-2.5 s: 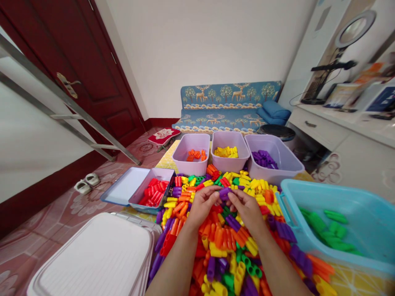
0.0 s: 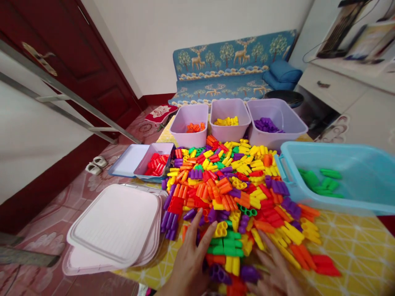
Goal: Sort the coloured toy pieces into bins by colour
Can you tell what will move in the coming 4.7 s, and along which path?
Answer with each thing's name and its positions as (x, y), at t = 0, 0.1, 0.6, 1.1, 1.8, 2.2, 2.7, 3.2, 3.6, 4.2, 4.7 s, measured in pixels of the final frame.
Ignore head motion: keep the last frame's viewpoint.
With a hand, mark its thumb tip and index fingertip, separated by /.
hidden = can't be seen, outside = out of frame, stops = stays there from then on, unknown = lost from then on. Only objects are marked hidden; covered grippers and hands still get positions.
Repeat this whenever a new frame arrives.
pile of mixed coloured toy pieces: (233, 207) (232, 205) (227, 183) (233, 191) (233, 190) (233, 189) (230, 186) (233, 188) (231, 187) stops
left hand: (209, 260)/(214, 224) (217, 255)/(219, 219) (220, 188)/(221, 158) (165, 239)/(178, 198) (176, 225)/(196, 197) (199, 225)/(211, 195) (223, 181)/(222, 160) (206, 175)/(209, 165) (222, 179)/(225, 167) (223, 179)/(222, 161) (221, 178)/(220, 161)
right hand: (257, 267)/(257, 226) (251, 259)/(255, 221) (251, 173)/(252, 156) (258, 280)/(244, 251) (226, 232)/(209, 221) (232, 232)/(213, 215) (234, 187)/(227, 174) (199, 241)/(198, 237) (240, 178)/(231, 165) (236, 176)/(231, 155) (239, 171)/(233, 161)

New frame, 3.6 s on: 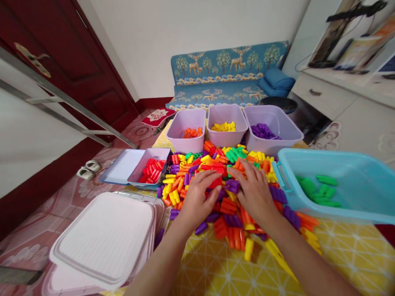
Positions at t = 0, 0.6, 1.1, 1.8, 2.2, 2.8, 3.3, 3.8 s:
yellow tube piece: hidden hidden (226, 171) (230, 171) (231, 130) hidden hidden hidden
left hand: (220, 188)/(223, 175) (221, 187)/(219, 168) stops
right hand: (238, 186)/(229, 172) (234, 184)/(229, 162) (237, 179)/(231, 168) (233, 173)/(232, 170) (234, 141)/(234, 131) (233, 171)/(221, 163) (227, 172)/(223, 163) (229, 167)/(226, 162)

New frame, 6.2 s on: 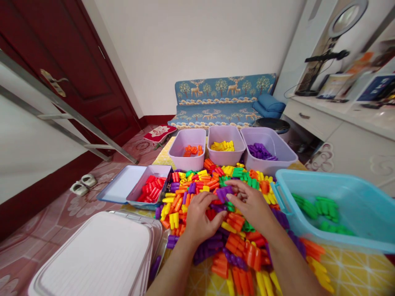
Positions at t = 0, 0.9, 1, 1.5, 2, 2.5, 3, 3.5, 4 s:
purple tube piece: hidden (212, 200) (211, 200) (214, 197) (228, 202) hidden hidden hidden hidden
green tube piece: hidden hidden hidden hidden hidden (228, 181) (228, 181) (229, 183) (226, 193)
left hand: (224, 212)/(220, 198) (207, 198)/(213, 192) (204, 196)/(210, 193) (210, 199)/(213, 196) (198, 196)/(196, 185) (201, 194)/(202, 187) (201, 198)/(206, 192) stops
right hand: (229, 197)/(224, 186) (218, 204)/(213, 186) (219, 202)/(215, 190) (216, 206)/(212, 191) (231, 203)/(228, 199) (242, 183)/(245, 172) (230, 195)/(226, 191) (234, 185)/(226, 178) (229, 192)/(227, 190)

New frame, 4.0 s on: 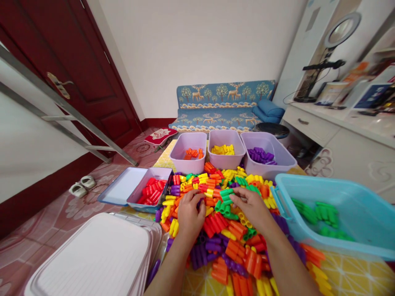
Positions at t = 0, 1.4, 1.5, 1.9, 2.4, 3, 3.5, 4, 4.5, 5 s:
bunch of orange tube pieces: hidden (214, 201) (213, 202) (213, 204) (216, 202) (218, 197) (220, 196) (233, 189) (191, 150) (193, 153)
left hand: (202, 201)/(207, 197) (209, 209)/(211, 197) (207, 209)/(211, 198) (206, 210)/(211, 197) (208, 202)/(208, 201) (208, 201)/(209, 202) (217, 208)/(213, 192) (206, 200)/(209, 196) stops
right hand: (229, 195)/(227, 193) (224, 209)/(213, 191) (226, 211)/(211, 193) (222, 210)/(207, 195) (221, 203)/(214, 196) (220, 203)/(213, 188) (221, 195)/(218, 187) (229, 191)/(228, 180) (202, 161)/(199, 157) (210, 186)/(206, 184)

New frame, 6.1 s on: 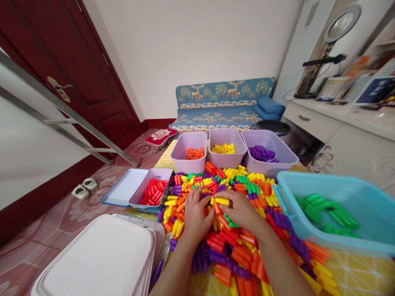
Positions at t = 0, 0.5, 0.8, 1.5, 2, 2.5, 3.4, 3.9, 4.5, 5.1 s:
bunch of yellow tube pieces: (222, 201) (225, 197) (231, 196) (238, 190) (224, 192) (215, 206) (215, 200) hidden hidden hidden
yellow double-tube piece: hidden (211, 200) (214, 204) (211, 201) (207, 195) (205, 194) (213, 200) hidden hidden hidden
green four-tube piece: (231, 220) (231, 220) (231, 220) (231, 220) (231, 220) (231, 220) (231, 220) (231, 220) (231, 220) (234, 271)
left hand: (213, 207)/(214, 197) (207, 201)/(212, 198) (212, 205)/(216, 204) (211, 204)/(214, 203) (206, 199)/(209, 196) (205, 198)/(206, 192) (214, 204)/(218, 199) (212, 203)/(215, 198) (207, 205)/(211, 190) (203, 199)/(202, 185)
right hand: (224, 205)/(212, 198) (219, 199)/(215, 192) (221, 195)/(219, 195) (229, 191)/(228, 183) (221, 197)/(218, 194) (219, 216)/(215, 212) (218, 199)/(209, 195) (242, 172)/(242, 162) (228, 200)/(228, 184) (216, 190)/(214, 180)

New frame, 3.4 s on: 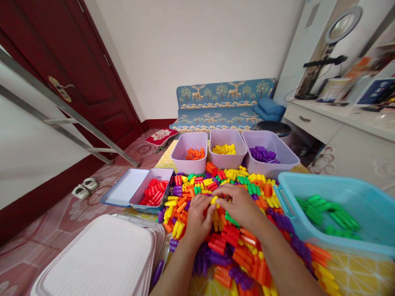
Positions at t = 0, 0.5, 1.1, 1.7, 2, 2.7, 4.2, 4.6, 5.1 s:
green four-tube piece: (233, 219) (233, 219) (233, 219) (236, 273) (218, 288) stops
red tube piece: hidden hidden hidden hidden (214, 212) (216, 201) (157, 187) stops
yellow tube piece: hidden hidden hidden hidden hidden hidden (212, 209) (206, 196) (206, 193)
left hand: (215, 205)/(218, 200) (213, 204)/(216, 199) (208, 206)/(212, 191) (203, 200)/(202, 185) (210, 207)/(214, 207) (212, 203)/(216, 199) (214, 216)/(218, 197) (208, 200)/(208, 190) (205, 198)/(204, 186)
right hand: (218, 200)/(209, 196) (243, 173)/(243, 163) (229, 201)/(229, 185) (217, 190)/(215, 181) (223, 194)/(221, 186) (223, 198)/(220, 192) (223, 206)/(218, 193) (223, 206)/(216, 187) (220, 213)/(211, 188)

